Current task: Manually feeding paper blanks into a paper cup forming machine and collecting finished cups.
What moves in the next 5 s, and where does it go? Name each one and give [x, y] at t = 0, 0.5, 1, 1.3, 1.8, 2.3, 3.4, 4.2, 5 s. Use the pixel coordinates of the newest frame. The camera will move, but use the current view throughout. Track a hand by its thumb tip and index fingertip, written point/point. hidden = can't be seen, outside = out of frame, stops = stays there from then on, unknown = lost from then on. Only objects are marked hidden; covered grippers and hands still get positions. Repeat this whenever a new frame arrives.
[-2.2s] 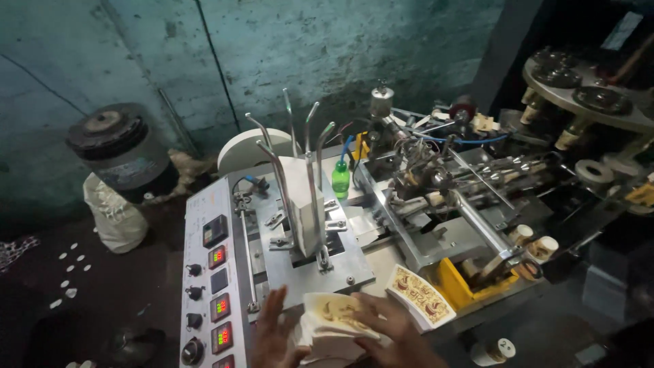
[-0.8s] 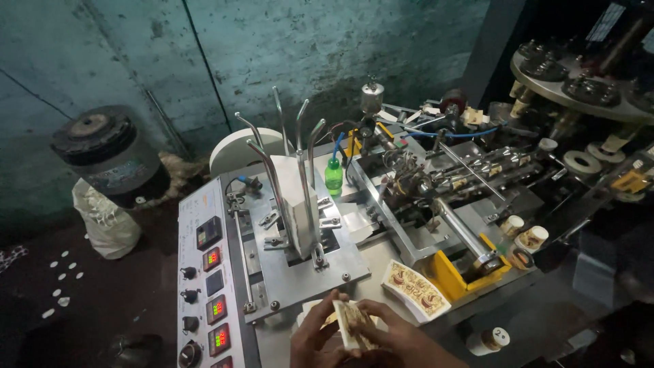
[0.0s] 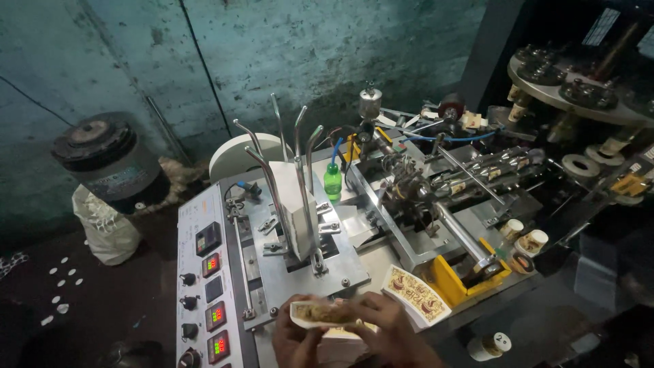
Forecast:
left hand: [324, 320]/[307, 296] [308, 335]/[275, 295] [314, 330]/[301, 306] [339, 330]/[330, 301] [350, 344]/[336, 300] [350, 352]/[340, 304] [294, 339]/[258, 303] [321, 331]/[316, 315] [336, 332]/[325, 306]
right hand: [352, 330]/[340, 300] [379, 321]/[378, 300] [416, 310]/[420, 290] [405, 318]/[407, 284] [363, 357]/[348, 329] [355, 347]/[350, 313] [353, 344]/[348, 325] [412, 310]/[418, 280] [354, 344]/[346, 325]

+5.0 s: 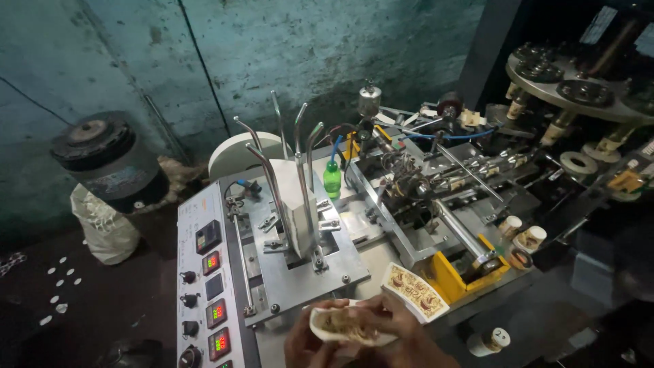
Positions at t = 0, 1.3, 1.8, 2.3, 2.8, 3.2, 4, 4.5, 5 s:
left hand: [341, 332]/[330, 305] [333, 330]/[325, 314] [349, 336]/[343, 299] [340, 335]/[323, 312] [336, 341]/[305, 301] [326, 335]/[302, 305] [363, 343]/[345, 293] [337, 349]/[328, 320] [310, 312]/[308, 292]
right hand: [360, 344]/[351, 325] [421, 312]/[425, 287] [362, 343]/[361, 308] [358, 332]/[354, 308] [358, 338]/[354, 322] [417, 310]/[419, 296] [378, 331]/[376, 296] [363, 354]/[355, 339] [360, 339]/[354, 315]

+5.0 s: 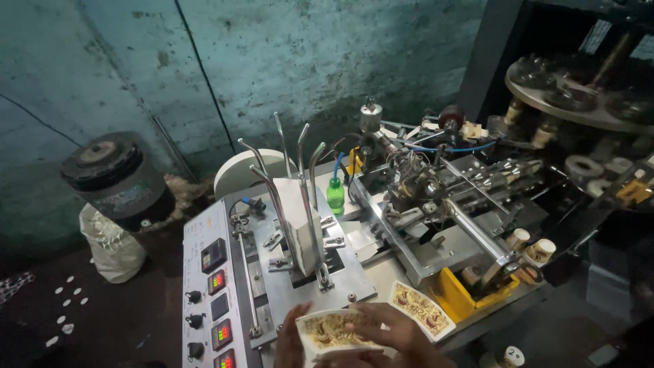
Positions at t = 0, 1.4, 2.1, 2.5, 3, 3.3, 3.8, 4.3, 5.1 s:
thick stack of printed cup blanks: [421, 310] [421, 310] [421, 310] [421, 310] [421, 310] [421, 310] [421, 310] [421, 310] [408, 304]
left hand: [310, 324]/[308, 304] [363, 356]/[339, 307] [335, 341]/[316, 321] [335, 352]/[302, 293] [328, 351]/[297, 300] [327, 349]/[307, 309] outside/[351, 323] [331, 362]/[328, 352] [311, 345]/[285, 301]
right hand: [360, 352]/[353, 327] [394, 348]/[390, 309] [356, 349]/[349, 326] [351, 343]/[341, 320] [417, 325]/[420, 303] [424, 323]/[429, 297] [374, 361]/[368, 323] [364, 362]/[355, 344] [413, 324]/[416, 299]

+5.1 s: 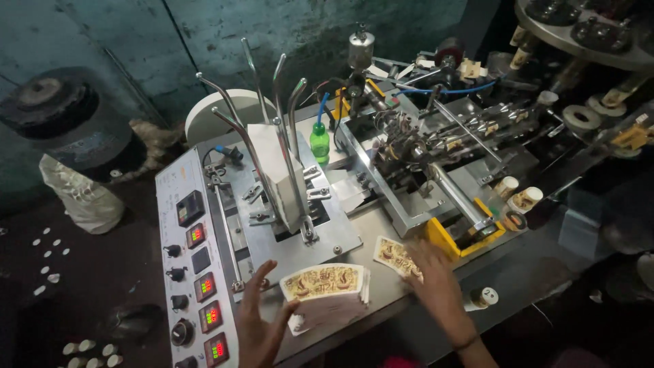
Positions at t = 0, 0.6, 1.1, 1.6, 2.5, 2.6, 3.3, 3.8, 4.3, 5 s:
thick stack of printed cup blanks: [398, 260] [391, 264] [328, 327] [305, 289] [336, 294] [339, 297] [387, 315] [467, 307] [423, 277] [411, 265]
short stack of printed cup blanks: [325, 293] [325, 293] [325, 293] [325, 293] [325, 293] [325, 293] [325, 293] [304, 310] stops
left hand: [298, 303]/[269, 262] [331, 316]/[311, 278] [337, 349]/[317, 305] [313, 295]/[294, 273] [293, 320]/[297, 299] [301, 318]/[299, 296] [389, 331]/[367, 285] [347, 322]/[349, 303] [405, 293]/[416, 244] [409, 285]/[398, 250]
right hand: [401, 277]/[404, 254] [400, 296]/[412, 255] [355, 350]/[339, 331] [339, 297]/[328, 276] [369, 291]/[362, 267] [371, 294]/[365, 269] [408, 358]/[391, 303] [478, 322]/[468, 304] [435, 296]/[426, 254] [418, 284]/[412, 236]

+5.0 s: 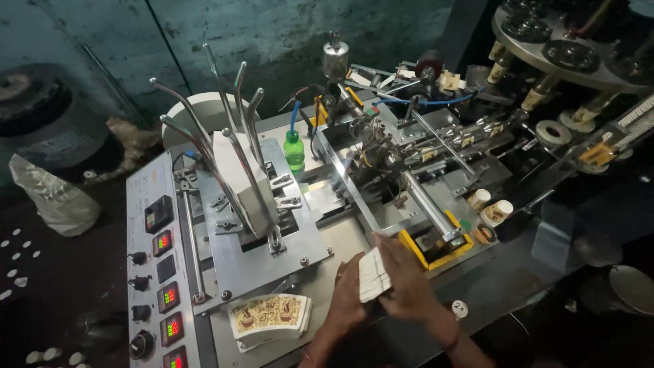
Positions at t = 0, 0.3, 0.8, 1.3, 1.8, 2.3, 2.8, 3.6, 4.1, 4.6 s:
thick stack of printed cup blanks: [374, 275] [380, 257] [381, 261] [380, 263] [376, 259] [374, 284] [371, 294] [387, 342] [385, 334] [385, 326]
left hand: [376, 293]/[366, 258] [381, 281]/[367, 240] [383, 284]/[368, 248] [383, 291]/[358, 243] [380, 290]/[364, 247] [368, 307]/[359, 264] [363, 315]/[359, 259] [415, 330]/[391, 281] [413, 316]/[411, 281] [364, 280]/[407, 275]
right hand: [383, 293]/[378, 246] [384, 273]/[392, 224] [402, 265]/[414, 215] [520, 215]/[516, 183] [393, 257]/[394, 199] [390, 302]/[380, 257] [389, 308]/[376, 267] [371, 355]/[377, 338] unknown

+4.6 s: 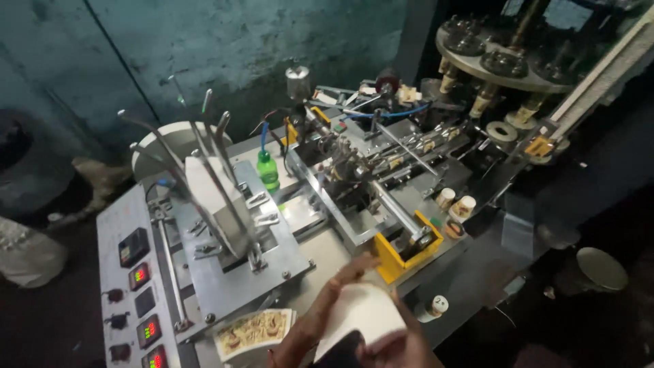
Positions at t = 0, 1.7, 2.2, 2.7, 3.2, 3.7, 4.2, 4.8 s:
thick stack of printed cup blanks: [360, 321] [374, 315] [366, 301] [327, 236] [350, 274] [355, 287] [356, 291] [350, 284]
left hand: [335, 279]/[377, 270] [363, 337]/[351, 302] unknown

